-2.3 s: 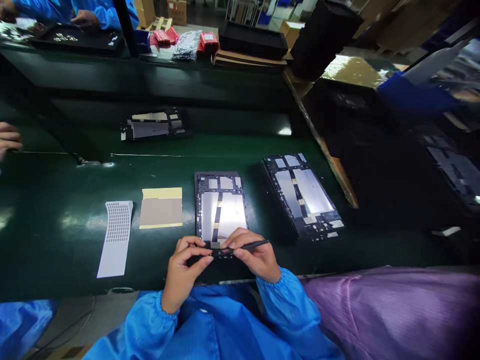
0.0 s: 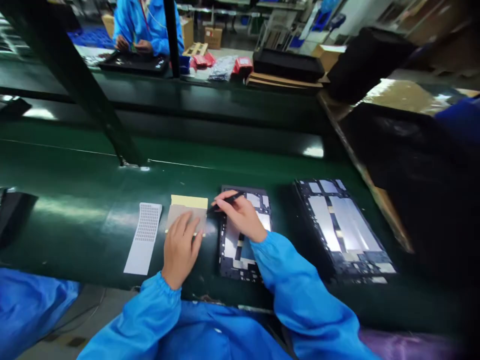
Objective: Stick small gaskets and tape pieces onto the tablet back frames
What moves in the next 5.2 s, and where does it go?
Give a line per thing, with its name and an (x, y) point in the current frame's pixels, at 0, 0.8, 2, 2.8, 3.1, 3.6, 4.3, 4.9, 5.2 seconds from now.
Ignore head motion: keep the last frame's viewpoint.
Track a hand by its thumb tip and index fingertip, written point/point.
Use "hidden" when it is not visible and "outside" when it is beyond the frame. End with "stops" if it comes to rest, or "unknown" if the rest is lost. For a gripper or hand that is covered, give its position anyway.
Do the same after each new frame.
black tweezers: (229, 199) (193, 193) (199, 201) (284, 269) (283, 270) (282, 271) (290, 276) (287, 278) (286, 250)
yellow sheet of gray tape strips: (187, 215) (187, 218) (193, 227) stops
left hand: (201, 236)/(203, 225) (194, 230)/(192, 220) (199, 239)/(197, 228) (248, 281)/(250, 279) (247, 281)/(250, 278) (247, 281)/(249, 279) (246, 280)/(248, 279) (242, 282)/(244, 281) (176, 259)/(177, 253)
right hand: (218, 203)/(217, 203) (184, 194)/(189, 195) (188, 203)/(193, 203) (272, 274)/(265, 274) (272, 275)/(264, 275) (269, 276)/(263, 276) (276, 280)/(271, 279) (273, 281)/(267, 280) (275, 249)/(269, 246)

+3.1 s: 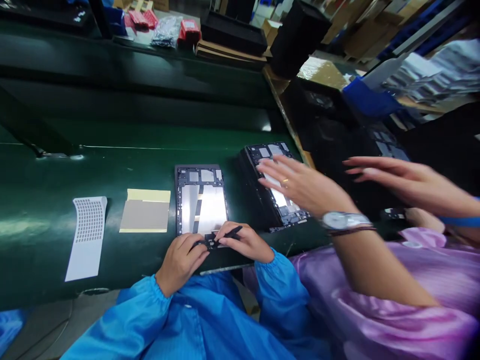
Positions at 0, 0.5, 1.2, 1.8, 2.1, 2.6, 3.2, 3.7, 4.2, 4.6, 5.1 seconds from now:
black tweezers: (230, 233) (231, 234) (237, 236) (234, 239) (232, 215) (143, 201) (131, 215) (236, 242) (239, 264) stops
white sheet of small gaskets: (88, 238) (88, 238) (88, 238) (88, 238) (88, 238) (101, 257) (115, 268) (95, 244) stops
left hand: (205, 251)/(207, 248) (205, 251)/(207, 249) (204, 250)/(206, 249) (199, 253)/(200, 252) (127, 251)/(128, 245) (93, 216)/(93, 206) (118, 237)/(117, 235) (96, 239)/(80, 219) (194, 257)/(199, 252) (192, 256)/(196, 251) (204, 260)/(205, 251)
right hand: (221, 240)/(216, 241) (220, 241)/(216, 242) (226, 243)/(223, 243) (224, 244)/(219, 245) (223, 217)/(219, 216) (122, 209)/(131, 205) (110, 227)/(117, 225) (218, 239)/(223, 239) (222, 254)/(226, 260) stops

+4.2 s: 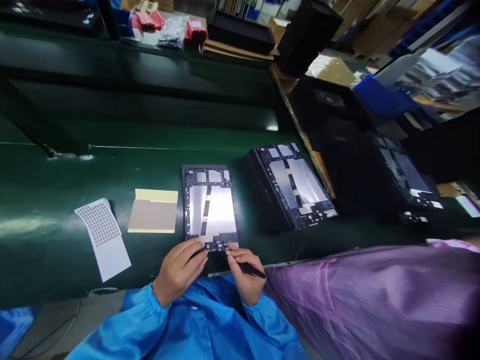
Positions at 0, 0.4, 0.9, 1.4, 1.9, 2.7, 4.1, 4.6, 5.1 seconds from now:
black tweezers: (248, 267) (248, 266) (247, 267) (274, 265) (220, 218) hidden (174, 180) (224, 243) (224, 245)
black and silver tablet back frame: (211, 208) (211, 206) (212, 206) (213, 205) (197, 180) (114, 110) stops
black and silver tablet back frame: (294, 183) (294, 183) (294, 183) (294, 183) (294, 183) hidden (215, 210) stops
left hand: (202, 258)/(208, 254) (200, 257)/(205, 253) (212, 262)/(213, 253) (207, 265)/(208, 254) (159, 252)/(164, 243) (257, 218)/(257, 210) (137, 234)/(124, 217) (178, 241)/(162, 220) (182, 242)/(167, 222)
right hand: (231, 256)/(235, 262) (230, 256)/(234, 262) (229, 256)/(233, 262) (258, 251)/(255, 249) (213, 215)/(221, 207) unknown

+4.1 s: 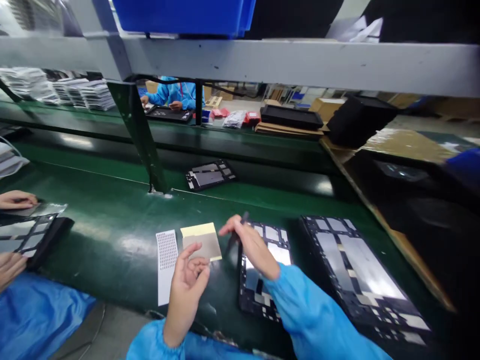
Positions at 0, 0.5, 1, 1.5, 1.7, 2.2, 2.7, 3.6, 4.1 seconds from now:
black tweezers: (239, 228) (286, 305) (285, 307) (293, 320) (320, 336) (310, 329) (299, 321) stops
black and silver tablet back frame: (264, 272) (264, 272) (264, 272) (264, 272) (271, 267) (261, 247) stops
left hand: (206, 265)/(196, 247) (239, 285)/(225, 260) (241, 287)/(227, 263) (238, 285)/(228, 263) (249, 305)/(248, 287) (251, 293)/(259, 289) (250, 295)/(261, 293) (253, 296)/(261, 293) (255, 298)/(263, 294)
right hand: (231, 219)/(218, 229) (262, 297)/(262, 293) (264, 298)/(264, 298) (316, 278)/(298, 262) (342, 278)/(319, 264) unknown

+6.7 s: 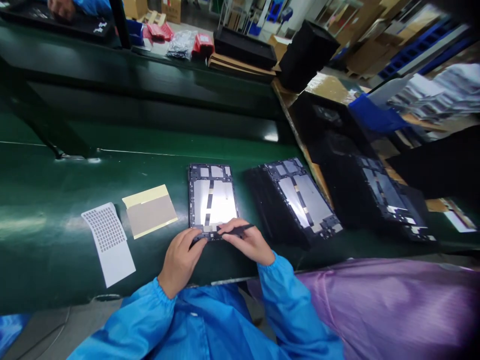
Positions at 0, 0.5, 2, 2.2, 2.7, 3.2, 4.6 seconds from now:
black tweezers: (238, 230) (233, 226) (148, 187) (150, 187) (151, 188) (152, 187) (248, 222)
yellow sheet of gray tape strips: (150, 211) (150, 211) (155, 216) stops
left hand: (200, 244)/(207, 239) (201, 244)/(207, 239) (166, 235)/(170, 222) (166, 237)/(171, 224) (165, 237)/(171, 225) (166, 236)/(171, 225) (213, 239)/(211, 228)
right hand: (224, 236)/(225, 233) (221, 234)/(221, 232) (138, 199)/(147, 192) (139, 199)/(147, 191) (140, 200)/(149, 193) (141, 200)/(148, 193) (239, 231)/(238, 227)

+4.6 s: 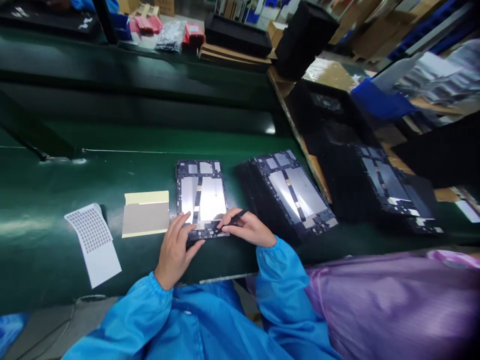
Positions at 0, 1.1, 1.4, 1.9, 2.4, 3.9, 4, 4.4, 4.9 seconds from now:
black tweezers: (234, 219) (232, 224) (231, 224) (233, 226) (234, 228) hidden hidden hidden (166, 198)
black and silver tablet back frame: (202, 199) (202, 199) (203, 199) (202, 200) (203, 199) (177, 123) stops
black and silver tablet back frame: hidden hidden hidden hidden (302, 190) (300, 190) (299, 192) (222, 220) (186, 232)
left hand: (200, 238)/(197, 226) (200, 239)/(197, 225) (200, 239)/(197, 225) (200, 239)/(197, 225) (199, 238)/(198, 225) (283, 221)/(267, 195) (296, 220)/(267, 191) (190, 243)/(184, 215) (141, 233)/(137, 218)

